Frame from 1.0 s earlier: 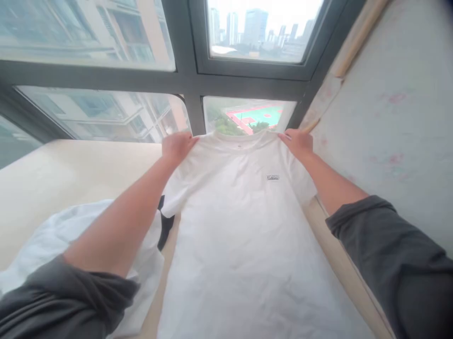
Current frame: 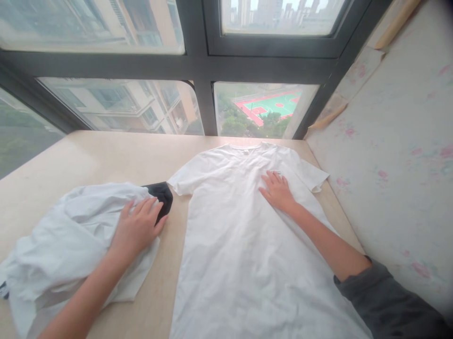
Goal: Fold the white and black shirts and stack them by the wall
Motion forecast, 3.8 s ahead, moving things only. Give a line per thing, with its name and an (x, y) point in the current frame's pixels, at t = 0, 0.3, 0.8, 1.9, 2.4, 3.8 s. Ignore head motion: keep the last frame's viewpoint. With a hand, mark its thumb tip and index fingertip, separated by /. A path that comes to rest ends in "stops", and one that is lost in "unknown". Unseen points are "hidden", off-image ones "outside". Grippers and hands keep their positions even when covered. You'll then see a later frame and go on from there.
white T-shirt with small chest logo: (248, 231) (248, 231) (243, 220) (244, 223) (246, 220) (244, 219)
left hand: (165, 215)/(164, 203) (178, 171)/(173, 165) (177, 156)/(175, 157) (180, 198)/(181, 195) (219, 161)/(213, 153) (273, 313)/(277, 272)
right hand: (262, 187)/(262, 177) (261, 188)/(260, 177) (262, 188)/(261, 178) (263, 186)/(262, 178) (277, 160)/(278, 154) (309, 180)/(311, 171)

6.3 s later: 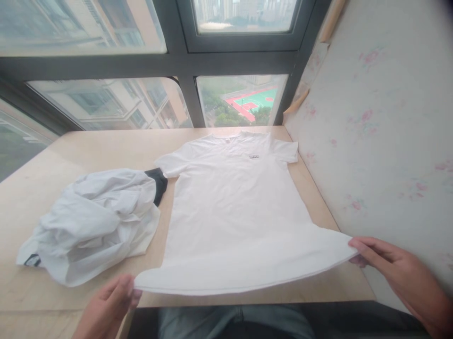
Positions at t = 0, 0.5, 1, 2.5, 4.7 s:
white T-shirt with small chest logo: (236, 202) (237, 207) (238, 209) (236, 214) (231, 207)
left hand: (136, 277)/(133, 292) (163, 298)/(156, 302) (164, 304)/(159, 314) (171, 243)/(172, 241) (243, 217)/(242, 203)
right hand: (356, 245)/(349, 244) (347, 278)/(342, 265) (339, 278)/(341, 286) (290, 225)/(289, 211) (288, 146)/(291, 146)

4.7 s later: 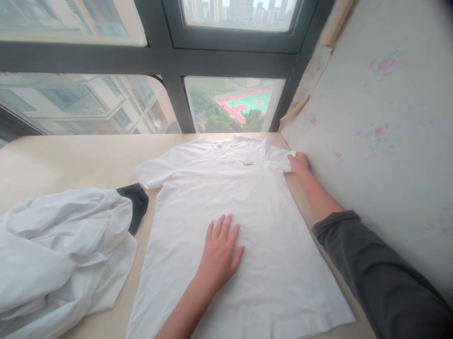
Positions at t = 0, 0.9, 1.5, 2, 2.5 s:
white T-shirt with small chest logo: (226, 226) (224, 218) (223, 214) stops
right hand: (287, 157)/(289, 156) (286, 157)/(286, 152) (274, 155)/(273, 151) (273, 169)/(270, 163) (260, 149)/(260, 142)

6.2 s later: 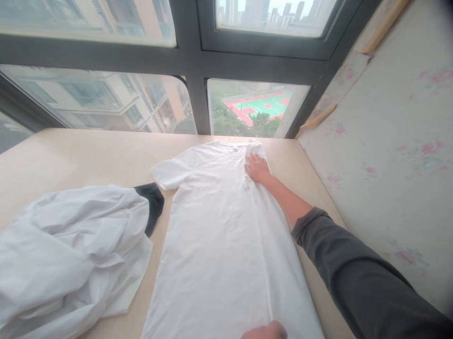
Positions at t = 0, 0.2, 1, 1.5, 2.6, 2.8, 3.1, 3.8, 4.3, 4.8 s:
white T-shirt with small chest logo: (226, 231) (225, 228) (228, 232) (228, 235) (224, 237) (221, 238) (219, 238) (234, 235) (230, 233) (228, 235)
right hand: (247, 165)/(247, 157) (245, 165)/(246, 157) (242, 172)/(242, 164) (255, 175)/(252, 169) (154, 179)/(153, 175) (155, 174)/(154, 172) (209, 169)/(204, 163) (195, 155)/(194, 152) (193, 153)/(192, 151) (189, 151)/(187, 150)

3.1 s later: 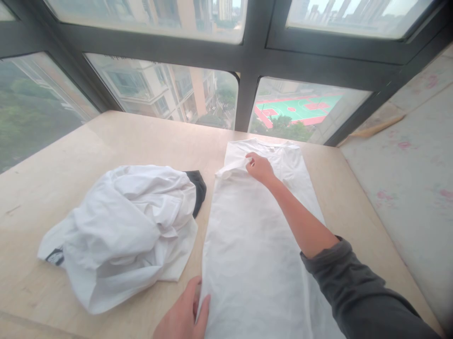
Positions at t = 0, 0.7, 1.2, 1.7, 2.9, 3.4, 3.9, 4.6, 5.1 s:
white T-shirt with small chest logo: (256, 231) (261, 232) (259, 229) (259, 230) (260, 230) (278, 232) (288, 235) stops
left hand: (200, 297)/(202, 287) (215, 215)/(219, 204) (217, 177)/(222, 175) (216, 181)/(218, 179) unknown
right hand: (250, 163)/(245, 157) (235, 148)/(233, 145) (232, 146)/(230, 144) (229, 144)/(226, 142) (237, 148)/(232, 142) (271, 158)/(269, 154) (294, 191)/(290, 180) (312, 300)/(305, 272) outside

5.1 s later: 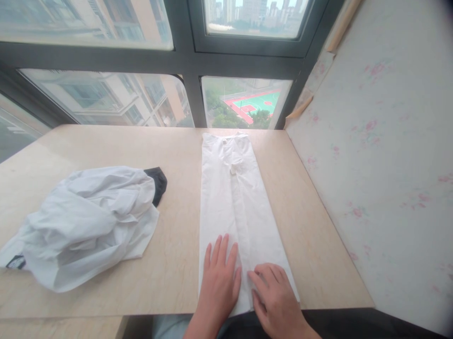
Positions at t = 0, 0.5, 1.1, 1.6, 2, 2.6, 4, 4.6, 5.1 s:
white T-shirt with small chest logo: (236, 207) (236, 207) (238, 207) (238, 218) (234, 191) (233, 192) (233, 187) (236, 221) (232, 213)
left hand: (234, 266)/(237, 245) (235, 266)/(240, 245) (220, 319)/(228, 301) (201, 308)/(206, 297) (210, 195)/(209, 190) (204, 186)/(203, 180) (204, 232)/(216, 226) (195, 275)/(199, 269) (193, 191)/(194, 187)
right hand: (258, 289)/(247, 274) (261, 298)/(249, 294) (282, 305)/(264, 287) (298, 284)/(287, 279) (263, 189)/(259, 181) (261, 179)/(258, 169) (277, 222)/(261, 215) (298, 255)/(286, 244) (268, 179)/(263, 170)

